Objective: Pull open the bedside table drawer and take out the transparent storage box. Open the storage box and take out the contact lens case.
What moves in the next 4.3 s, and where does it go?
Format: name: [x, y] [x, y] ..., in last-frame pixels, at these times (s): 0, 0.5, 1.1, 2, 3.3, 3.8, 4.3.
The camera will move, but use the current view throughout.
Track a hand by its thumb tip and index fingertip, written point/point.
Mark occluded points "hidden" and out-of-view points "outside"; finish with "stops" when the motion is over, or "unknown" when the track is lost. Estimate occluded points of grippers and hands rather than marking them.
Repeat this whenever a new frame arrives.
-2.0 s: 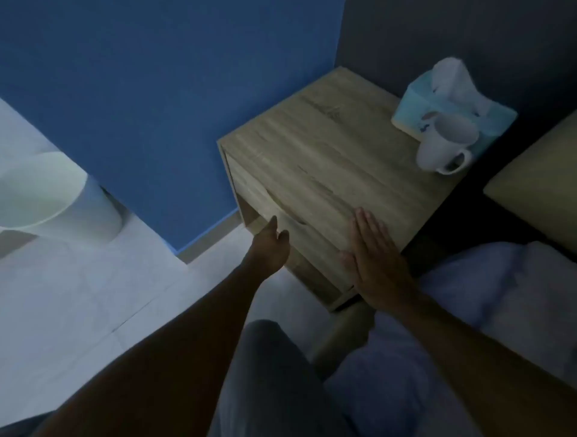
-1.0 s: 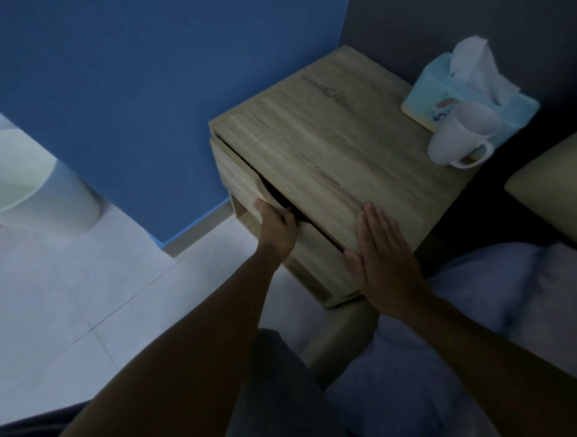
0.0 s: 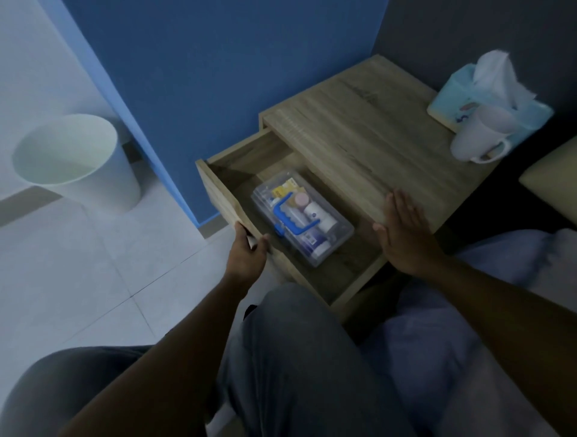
wooden drawer: [284, 225] [299, 226] stops
clear storage box with blue handle: [302, 217] [302, 217] [299, 208] [296, 169] [320, 94] [318, 86] [317, 88]
left hand: [268, 234]/[251, 218] [274, 221]/[242, 175] [277, 188]/[268, 168] [260, 118]/[253, 115] [284, 48]/[275, 68] [295, 104]/[291, 106] [296, 94]/[299, 106]
right hand: [377, 223]/[391, 195] [338, 239]/[342, 208] [313, 231]/[353, 216] [322, 191]/[371, 176] [351, 91]/[381, 83] [346, 102]/[366, 76] [344, 109]/[365, 86]

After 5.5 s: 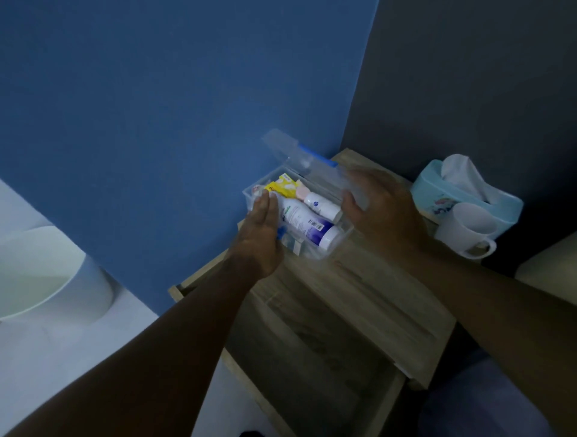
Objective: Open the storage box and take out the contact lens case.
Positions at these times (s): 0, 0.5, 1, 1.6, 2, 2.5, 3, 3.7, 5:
small clear contact lens case: hidden [302, 195] [302, 195] [299, 193] [297, 190] [346, 186] [386, 218] [375, 256] [381, 273]
round pink lens case cap: [302, 191] [302, 191] [302, 191] [299, 190] [297, 188] [345, 183] [391, 213] [380, 252] [431, 282]
left hand: [275, 237]/[271, 192] [272, 248]/[278, 203] [274, 245]/[280, 201] [273, 245]/[277, 201] [272, 247]/[277, 203] [297, 206]/[294, 184] [362, 207]/[388, 211] [356, 242]/[381, 247] [391, 278]/[376, 261]
right hand: [350, 191]/[349, 171] [377, 174]/[380, 146] [371, 178]/[379, 153] [296, 195]/[297, 185] [297, 194]/[298, 185] [343, 195]/[338, 180] [387, 222]/[376, 203] [373, 253]/[362, 236] [417, 291]/[431, 274]

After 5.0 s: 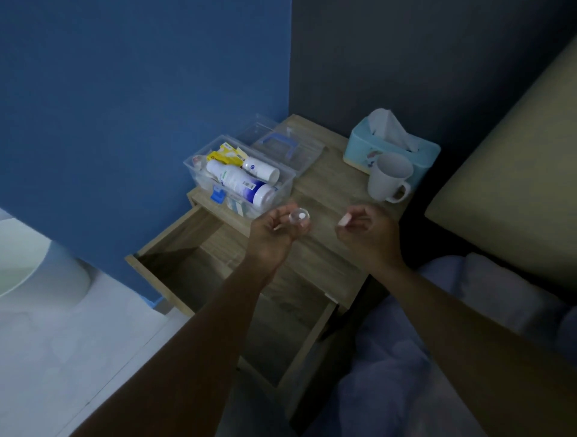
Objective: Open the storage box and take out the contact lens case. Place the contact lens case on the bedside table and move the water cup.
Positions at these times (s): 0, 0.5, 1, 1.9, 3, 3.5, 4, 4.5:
small clear contact lens case: [299, 216] [314, 223] [322, 222] [322, 221] [322, 221] [322, 221] [322, 221] hidden
round pink lens case cap: [344, 220] [343, 237] stops
white mug: [389, 178] [389, 178] [389, 178] [389, 178] [363, 178] [351, 194] stops
left hand: [306, 219]/[298, 208] [318, 223]/[317, 215] [327, 226]/[319, 210] [297, 245]/[294, 220] [299, 246]/[293, 220] [298, 247]/[292, 222] [281, 253]/[284, 220] [211, 215]/[200, 176]
right hand: [336, 230]/[344, 213] [341, 245]/[348, 231] [345, 245]/[352, 231] [377, 207]/[372, 194] [347, 180]/[375, 158] [338, 200]/[361, 177] [337, 197]/[370, 163] [285, 174]/[296, 154]

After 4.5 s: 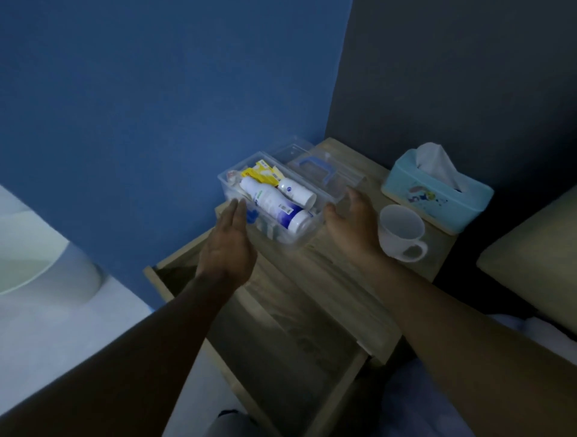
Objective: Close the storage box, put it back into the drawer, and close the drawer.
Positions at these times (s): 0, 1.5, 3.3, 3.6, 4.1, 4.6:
left hand: [244, 237]/[238, 194] [244, 241]/[228, 202] [267, 236]/[250, 204] [244, 200]/[233, 187] [248, 163]/[236, 162] [241, 181]/[226, 171]
right hand: [329, 202]/[342, 182] [294, 223]/[298, 197] [287, 217]/[290, 201] [287, 214]/[289, 197] [307, 199]/[325, 186] [314, 213]/[320, 209]

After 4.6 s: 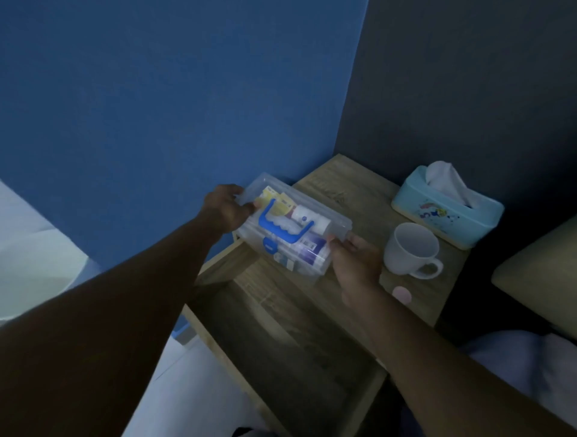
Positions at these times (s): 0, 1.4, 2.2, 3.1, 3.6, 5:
wooden drawer: [284, 338] [284, 338] [284, 338] [268, 344] [277, 333] [301, 305]
clear storage box with blue handle: [292, 224] [261, 333] [277, 382] [277, 382] [277, 382] hidden
left hand: [259, 202]/[243, 193] [246, 291]/[244, 287] [243, 318]/[239, 291] [237, 362]/[215, 339] [271, 339]/[247, 314] [304, 308]/[293, 283]
right hand: [330, 233]/[337, 229] [305, 353]/[318, 342] [336, 361]/[336, 342] [365, 351]/[365, 318] stops

